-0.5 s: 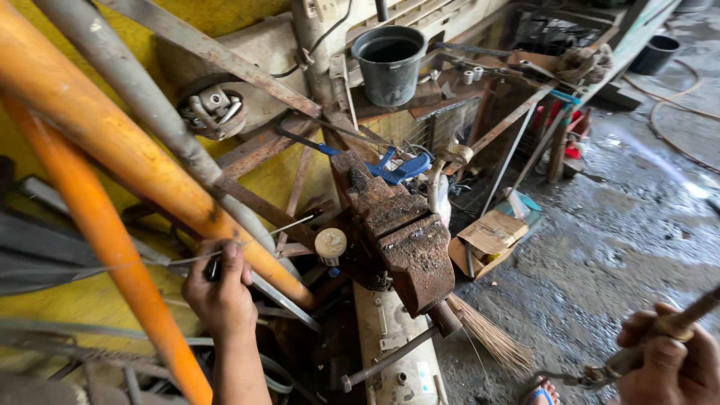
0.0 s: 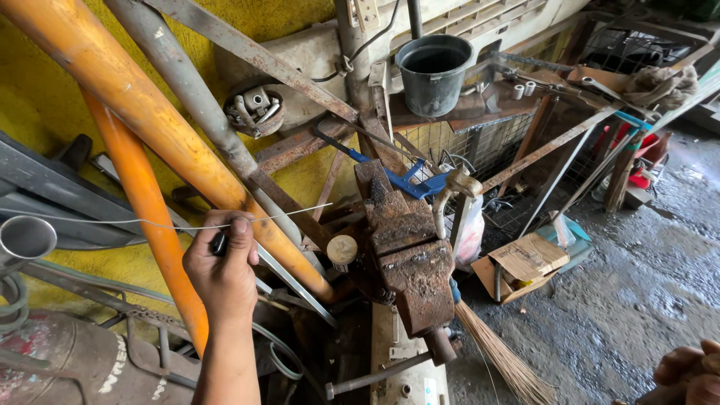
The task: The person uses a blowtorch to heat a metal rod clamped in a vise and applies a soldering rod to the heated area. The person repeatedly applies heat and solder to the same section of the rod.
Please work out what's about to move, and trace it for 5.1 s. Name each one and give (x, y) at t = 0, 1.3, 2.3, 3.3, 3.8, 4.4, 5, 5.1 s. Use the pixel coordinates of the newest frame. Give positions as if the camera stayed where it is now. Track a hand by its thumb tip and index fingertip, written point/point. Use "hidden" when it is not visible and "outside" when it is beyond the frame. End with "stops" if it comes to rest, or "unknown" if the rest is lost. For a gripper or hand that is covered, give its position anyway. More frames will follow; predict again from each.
gas blowtorch with curved neck: hidden (557, 293) (485, 254) (511, 249) (531, 260) (579, 304) (574, 312) (568, 321)
long thin soldering rod: (186, 227) (238, 131) (313, 186) (367, 94) (167, 137) (242, 271) (253, 272) (258, 267)
small dark lighter: (219, 242) (354, 169) (441, 209) (413, 170) (293, 162) (270, 262) (275, 267) (265, 271)
bent metal tube with nut: (443, 197) (443, 197) hidden (434, 209) stops
left hand: (242, 221)/(247, 222) (390, 154)/(383, 157) (482, 193)/(472, 185) (433, 158)/(413, 162) (318, 147)/(310, 155) (282, 244)/(288, 249) (287, 249)/(292, 255) (282, 252)/(288, 255)
right hand: (709, 381)/(697, 365) (549, 324)/(567, 298) (482, 274)/(497, 251) (505, 269)/(519, 248) (528, 282)/(535, 261) (577, 324)/(578, 306) (573, 334)/(570, 312) (568, 340)/(557, 319)

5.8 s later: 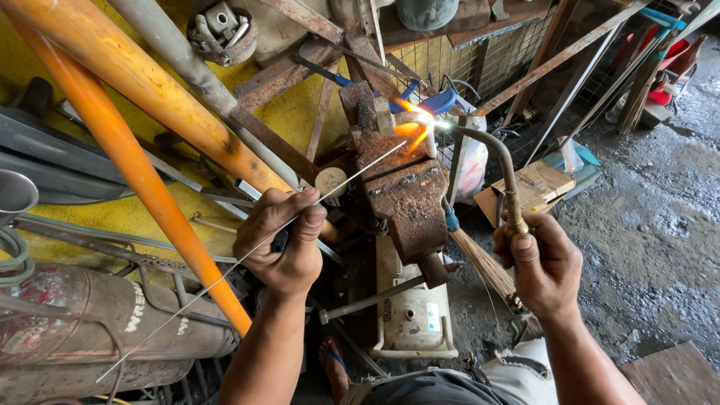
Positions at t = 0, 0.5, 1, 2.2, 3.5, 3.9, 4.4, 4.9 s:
gas blowtorch with curved neck: (514, 216) (508, 210) (514, 214) (537, 236) (514, 223) (506, 212) (509, 215) (500, 221)
long thin soldering rod: (257, 247) (274, 239) (283, 236) (242, 253) (274, 262) (291, 263) (290, 259) (305, 260)
small dark lighter: (279, 240) (301, 225) (287, 236) (266, 229) (292, 235) (304, 235) (295, 250) (311, 249)
left hand: (323, 206)/(310, 193) (349, 189)/(333, 173) (322, 208)/(309, 196) (284, 210)/(283, 207) (339, 203)/(324, 192) (350, 200)/(338, 189) (335, 214)/(322, 205) (352, 214)/(340, 205)
right hand: (519, 236)/(507, 221) (512, 228)/(501, 217) (519, 232)/(508, 220) (538, 253)/(531, 238) (518, 239)/(508, 228) (512, 230)/(500, 216) (515, 234)/(503, 218) (506, 239)/(494, 224)

